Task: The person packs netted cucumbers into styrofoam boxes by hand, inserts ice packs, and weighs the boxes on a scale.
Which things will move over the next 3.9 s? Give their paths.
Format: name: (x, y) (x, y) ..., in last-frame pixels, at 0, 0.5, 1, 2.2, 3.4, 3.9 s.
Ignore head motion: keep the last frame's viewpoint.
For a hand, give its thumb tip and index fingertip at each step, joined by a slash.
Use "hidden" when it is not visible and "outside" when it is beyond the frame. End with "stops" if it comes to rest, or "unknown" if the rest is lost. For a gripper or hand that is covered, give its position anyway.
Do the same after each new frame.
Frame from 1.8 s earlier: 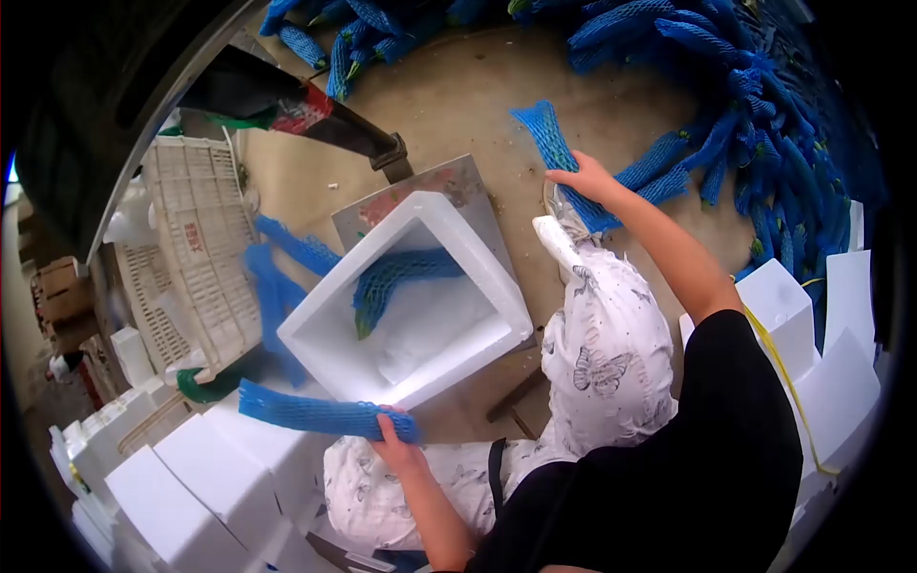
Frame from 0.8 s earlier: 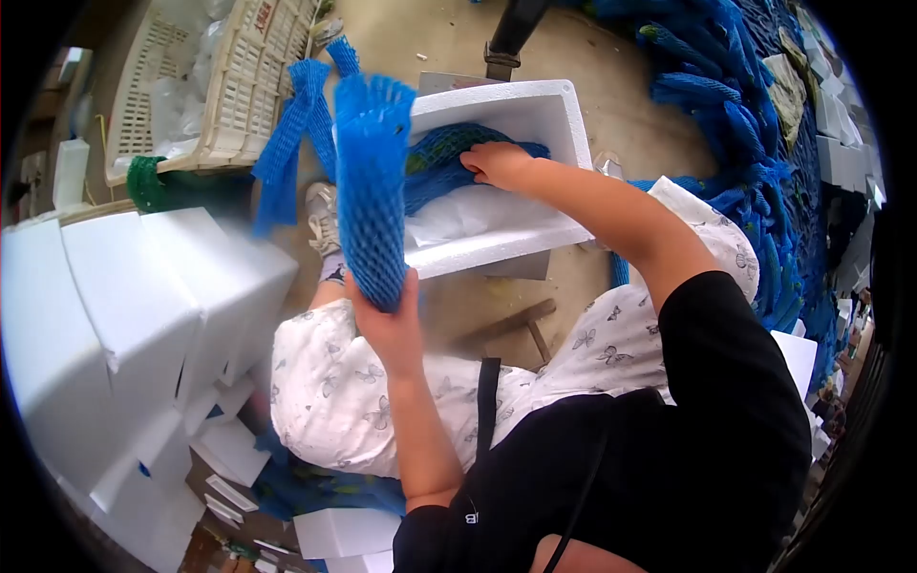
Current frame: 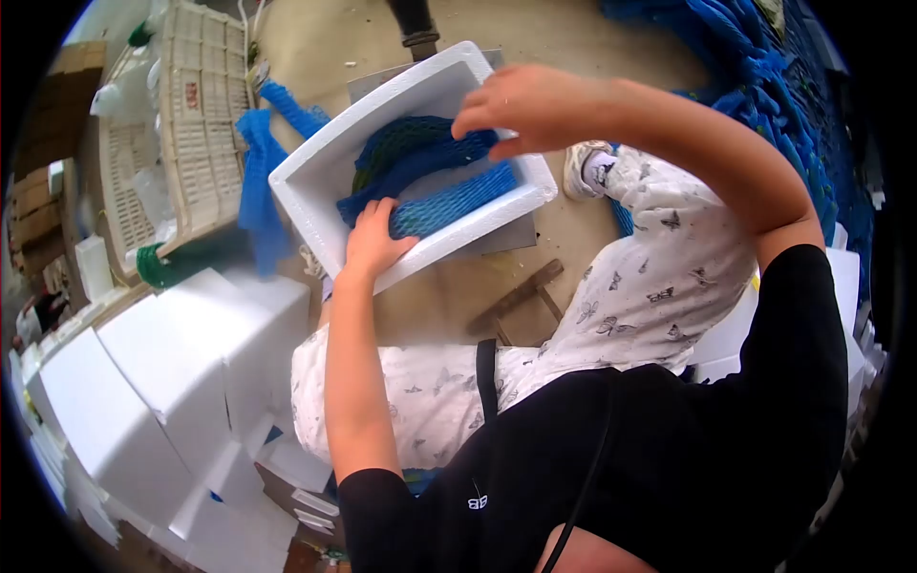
cucumber in blue foam net: (450, 202) (437, 209) (426, 223) (435, 231) stops
cucumber in blue foam net: (622, 215) (627, 227) (655, 133) (370, 171) (400, 141) hidden
cucumber in blue foam net: (688, 123) (688, 123) (688, 123) (389, 194) (412, 167) (417, 174)
left hand: (414, 237)/(400, 203) (438, 229)/(428, 196) (436, 233)/(421, 202) (446, 218)/(437, 207) (400, 150)/(385, 137) (393, 148)/(385, 139)
right hand: (501, 144)/(472, 130) (613, 243)/(624, 222) (669, 166)/(653, 125) (420, 189)/(369, 153) (458, 154)/(434, 142) (451, 160)/(438, 143)

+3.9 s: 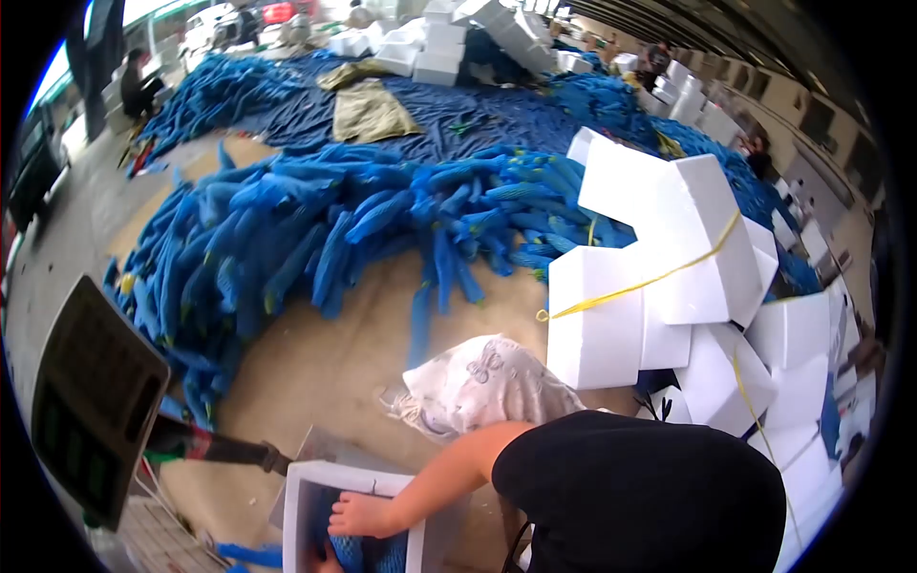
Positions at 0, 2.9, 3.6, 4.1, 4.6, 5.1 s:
cucumber in blue foam net: (352, 547) hidden (389, 529) stops
cucumber in blue foam net: (420, 324) (420, 324) (418, 337) (376, 323) (328, 549) (338, 537)
empty blue foam net sleeve: (444, 275) (444, 275) (444, 275) (479, 349) stops

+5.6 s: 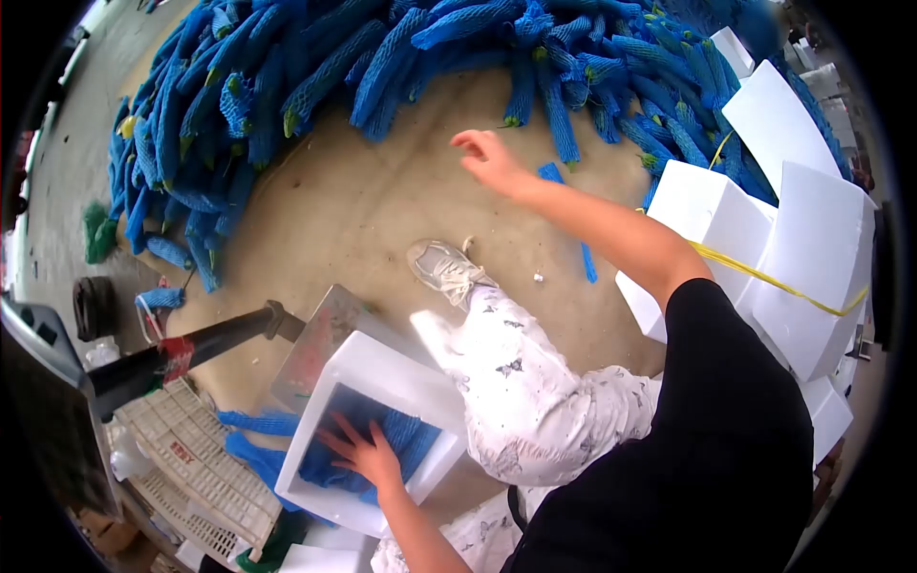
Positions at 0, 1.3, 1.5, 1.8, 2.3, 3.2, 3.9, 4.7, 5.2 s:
cucumber in blue foam net: (557, 117) (541, 146) (555, 144) (554, 173) (334, 386) (339, 492) (345, 496) (376, 481) (382, 457)
cucumber in blue foam net: (520, 89) (524, 98) (519, 125) (509, 166) (341, 481) (392, 486) (393, 497) (407, 488) (407, 488)
left hand: (370, 425)/(331, 415) (365, 418)/(327, 418) (363, 411)/(327, 413) (361, 416)/(326, 415) (344, 507)/(326, 488) (396, 501)/(371, 487) (385, 496)/(370, 498) (370, 501)/(329, 513) (361, 490)/(347, 485)
right hand: (455, 174)/(443, 155) (510, 127)/(543, 97) (529, 165)/(541, 124) (542, 204)/(538, 163) (378, 385)/(336, 420) (363, 485)/(316, 482) (345, 505)/(304, 511) (355, 506)/(357, 483) (352, 475)/(360, 455)

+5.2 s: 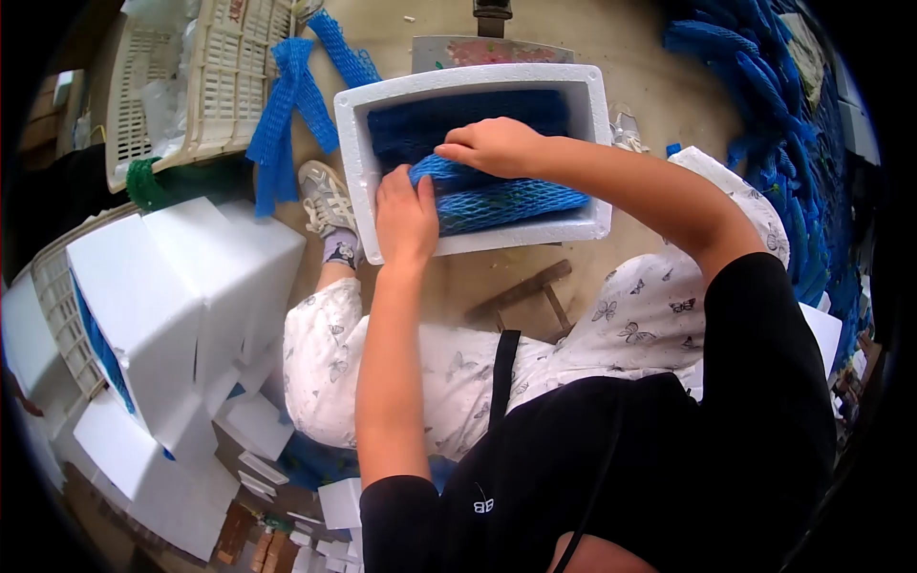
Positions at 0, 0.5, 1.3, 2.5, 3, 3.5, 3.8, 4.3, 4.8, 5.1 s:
cucumber in blue foam net: (487, 173) (480, 193) (469, 176) (491, 166) (491, 166) (491, 166) (491, 166) (491, 166) (491, 166) (497, 172)
left hand: (425, 178)/(406, 164) (415, 177)/(414, 172) (337, 253)/(321, 229) (410, 218)/(395, 196) (416, 220)/(397, 199) (425, 217)/(405, 195) (431, 220)/(411, 197) (435, 220)/(415, 199) (443, 225)/(424, 204) (437, 232)/(420, 206)
right hand: (443, 155)/(455, 154) (523, 271)/(520, 187) (566, 250)/(505, 190) unknown

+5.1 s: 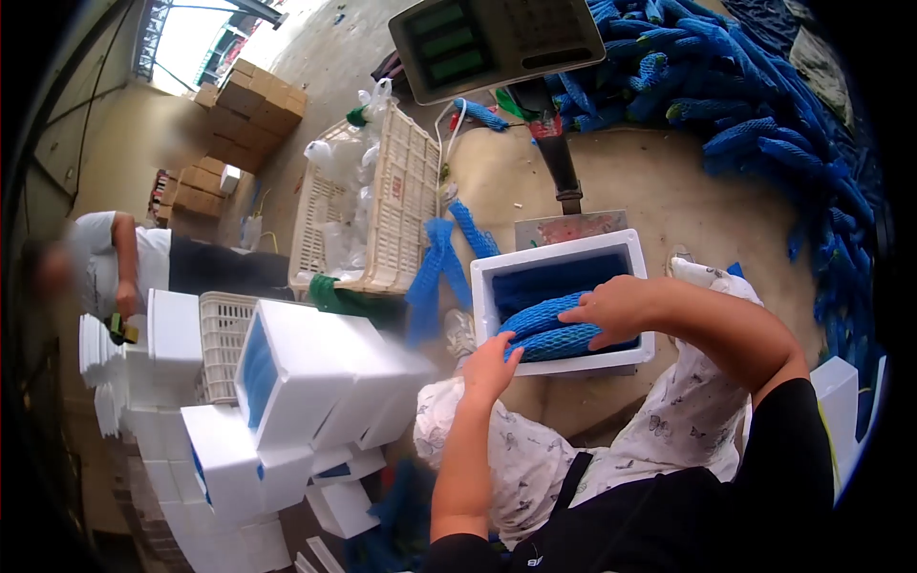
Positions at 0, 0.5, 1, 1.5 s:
cucumber in blue foam net: (556, 311) (540, 322) stops
left hand: (520, 351)/(511, 335) (520, 350)/(511, 338) (512, 359)/(502, 346) (528, 375)/(510, 337)
right hand: (594, 344)/(569, 318) (613, 349)/(586, 319) (610, 359)/(577, 326) (581, 242)/(559, 205)

